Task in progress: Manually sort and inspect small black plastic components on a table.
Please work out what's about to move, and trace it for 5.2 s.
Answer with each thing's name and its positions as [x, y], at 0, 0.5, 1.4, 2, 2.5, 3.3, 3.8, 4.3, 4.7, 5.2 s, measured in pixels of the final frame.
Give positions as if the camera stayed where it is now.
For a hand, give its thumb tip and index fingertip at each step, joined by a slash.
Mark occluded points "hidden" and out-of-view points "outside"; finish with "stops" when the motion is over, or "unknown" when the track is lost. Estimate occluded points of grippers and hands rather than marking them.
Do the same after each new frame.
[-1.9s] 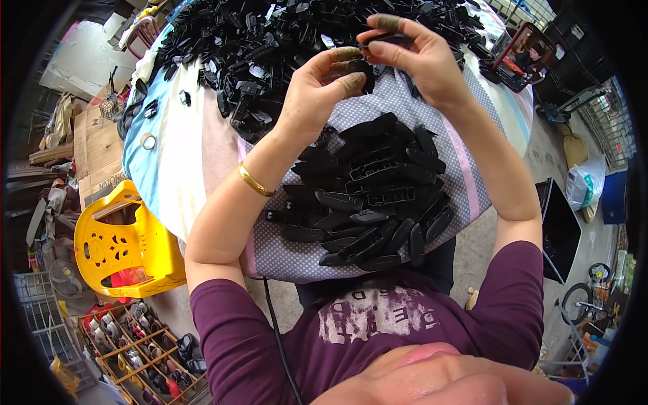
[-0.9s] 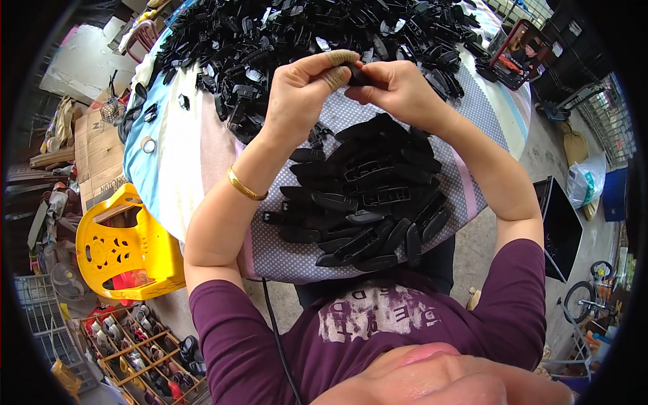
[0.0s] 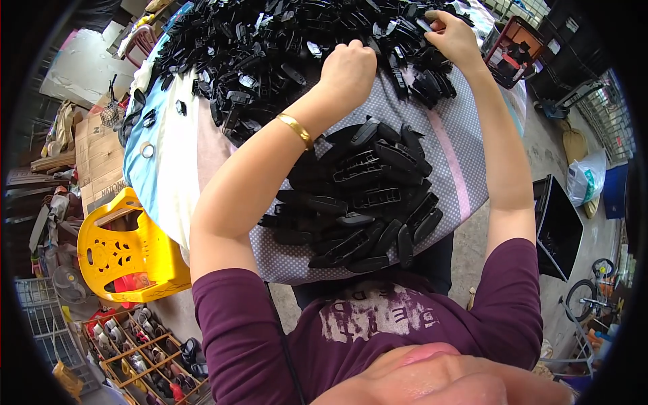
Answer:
black plastic clip cover: [425, 25] [353, 57] [357, 66] [352, 70] [400, 165] [400, 165] [400, 165] [400, 165] hidden hidden
black plastic clip base: hidden hidden hidden hidden hidden [338, 52] [338, 67] [362, 91] [432, 197] [432, 197]
black plastic clip cover: hidden hidden hidden hidden hidden [364, 54] [352, 58] [360, 83] hidden hidden
black plastic clip base: hidden hidden hidden hidden hidden hidden hidden hidden [407, 62] [339, 61]
black plastic clip cover: hidden hidden hidden hidden hidden hidden hidden hidden [420, 14] [378, 14]
left hand: [366, 71]/[361, 64] [333, 59]/[339, 47] [339, 72]/[349, 50] [340, 57]/[350, 44] [387, 94]/[375, 74] [343, 61]/[343, 46] [340, 50]/[347, 38] [369, 80]/[369, 49] [400, 93]/[412, 82] [353, 70]/[347, 49]
right hand: [429, 32]/[427, 15] [355, 71]/[351, 48] [360, 75]/[361, 57] [350, 84]/[348, 75] [432, 19]/[426, 12] [365, 48]/[354, 43] [357, 59]/[362, 48] [391, 33]/[388, 31] [422, 17]/[431, 17] [379, 27]/[371, 8]

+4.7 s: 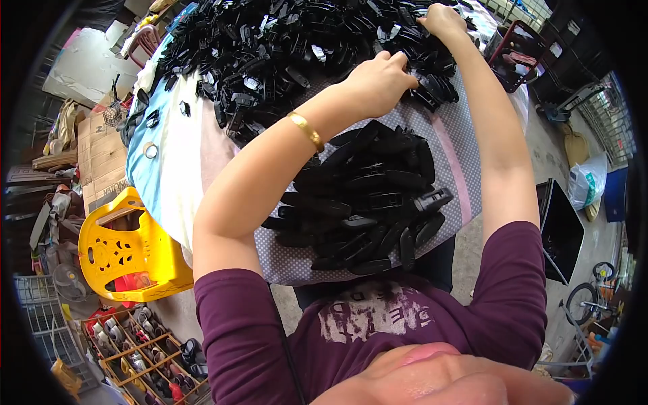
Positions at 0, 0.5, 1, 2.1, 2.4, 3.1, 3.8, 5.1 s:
black plastic clip base: [408, 67] [340, 66] [343, 58] [383, 145] [391, 167] stops
black plastic clip cover: [421, 18] [380, 19] [361, 57] hidden hidden hidden hidden hidden
black plastic clip cover: hidden hidden hidden hidden [430, 27] [386, 24] [359, 59] [360, 61]
left hand: [402, 97]/[413, 86] [356, 75]/[350, 53] [349, 65]/[343, 47] [403, 146]/[407, 117] [350, 87]/[353, 69] [332, 56]/[335, 47] [335, 47]/[348, 44] [339, 52]/[346, 41]
right hand: [423, 21]/[431, 21] [381, 32]/[373, 13] [363, 71]/[359, 44] [423, 15]/[430, 19] [420, 31]/[427, 25] [378, 32]/[370, 24] [366, 58]/[357, 51] [356, 66]/[359, 53]

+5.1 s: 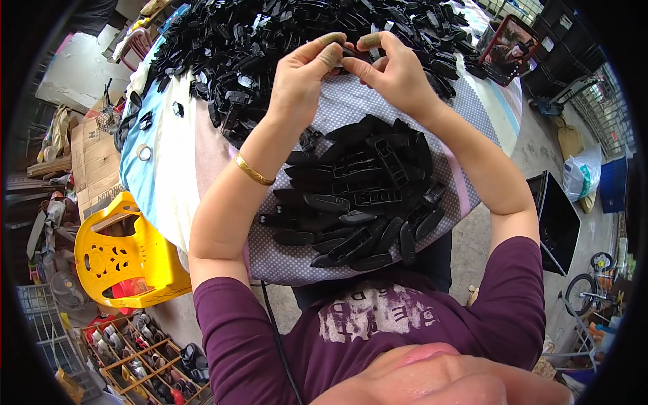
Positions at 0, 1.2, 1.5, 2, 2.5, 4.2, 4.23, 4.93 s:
black plastic clip base: hidden hidden [355, 63] [335, 72] [343, 71] [346, 60] [347, 59] [356, 67]
black plastic clip cover: hidden hidden hidden hidden [428, 10] [356, 64] stops
left hand: [336, 47]/[342, 37] [384, 83]/[387, 72] [367, 72]/[365, 51] [333, 66]/[336, 56] [338, 63]/[343, 56] [345, 61]/[344, 47] [344, 60]/[345, 47] [357, 72]/[363, 50]
right hand: [352, 61]/[355, 49] [404, 74]/[396, 42] [419, 22]/[422, 13] [403, 16]/[411, 10] [420, 16]/[422, 6] [362, 61]/[357, 53] [361, 61]/[357, 53] [371, 48]/[366, 44]

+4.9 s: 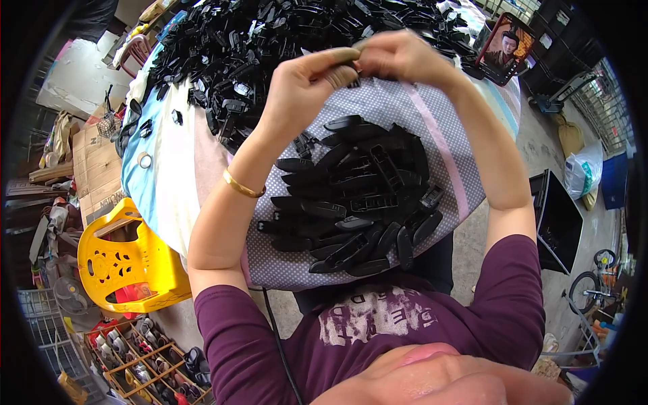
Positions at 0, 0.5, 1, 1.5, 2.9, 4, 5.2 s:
black plastic clip base: [352, 71] [375, 104] [395, 139] [395, 139] hidden hidden hidden
black plastic clip base: hidden hidden hidden [329, 72] [343, 68] hidden hidden
black plastic clip cover: hidden hidden [403, 23] [348, 67] [348, 72] [446, 166] [446, 166]
left hand: [352, 77]/[358, 54] [381, 93]/[381, 75] [383, 78]/[375, 65] [317, 52]/[335, 55] [335, 57]/[342, 49] [387, 121]/[393, 100] [340, 63]/[344, 53]
right hand: [366, 51]/[361, 47] [430, 23]/[434, 22] [400, 33]/[392, 15] [355, 75]/[341, 55] [345, 89]/[342, 76] [418, 22]/[423, 21] [356, 78]/[349, 38]

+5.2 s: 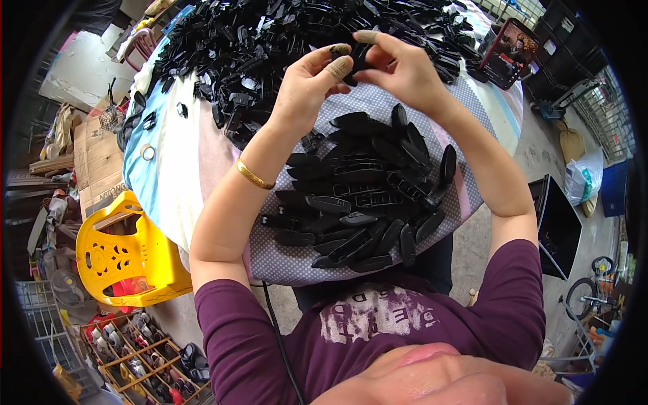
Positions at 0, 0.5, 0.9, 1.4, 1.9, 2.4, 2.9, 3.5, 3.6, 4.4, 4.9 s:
black plastic clip base: [339, 58] [333, 64] [329, 69] [344, 78] [349, 70] [345, 65] [363, 86] hidden hidden hidden hidden
black plastic clip cover: [358, 61] [367, 73] [369, 84] [371, 96] [365, 77] [355, 68] [361, 80] hidden hidden hidden hidden
black plastic clip cover: hidden hidden hidden hidden hidden hidden hidden [421, 34] [415, 22] [364, 62] [364, 61]
left hand: [346, 61]/[350, 52] [349, 92]/[359, 42] [332, 75]/[325, 37] [340, 91]/[339, 73] [351, 81]/[350, 64] [336, 56]/[344, 46] [362, 72]/[362, 46] [367, 76]/[361, 63] [377, 78]/[364, 65] [359, 63]/[354, 48] [354, 59]/[350, 44]
right hand: [361, 77]/[356, 38] [351, 83]/[350, 72] [387, 68]/[374, 54] [379, 87]/[370, 75] [368, 68]/[360, 57] [351, 78]/[353, 60] [396, 35]/[387, 31] [417, 35]/[423, 37] [413, 28]/[414, 26] [369, 53]/[356, 50] [367, 57]/[359, 52]

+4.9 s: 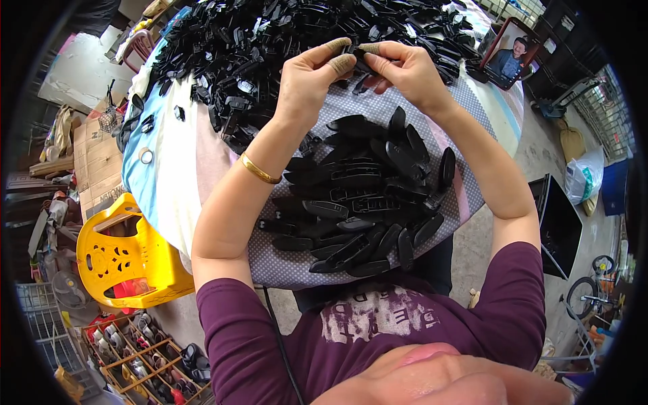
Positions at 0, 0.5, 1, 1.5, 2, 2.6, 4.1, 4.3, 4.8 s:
black plastic clip base: hidden hidden hidden [352, 83] [344, 55] [353, 55] hidden hidden hidden
black plastic clip base: hidden hidden hidden hidden hidden hidden [354, 81] [357, 78] [340, 66]
left hand: [351, 61]/[348, 45] [352, 56]/[360, 41] [375, 116]/[389, 99] [343, 84]/[346, 67] [340, 57]/[336, 33] [352, 56]/[346, 32] [339, 84]/[351, 71] [349, 89]/[359, 70] [361, 76]/[353, 57]
right hand: [365, 59]/[357, 53] [357, 79]/[354, 71] [379, 88]/[366, 82] [369, 69]/[367, 54] [361, 64]/[358, 50] [358, 70]/[359, 54] [413, 23]/[416, 14] [430, 13]/[435, 6] [393, 22]/[399, 18]

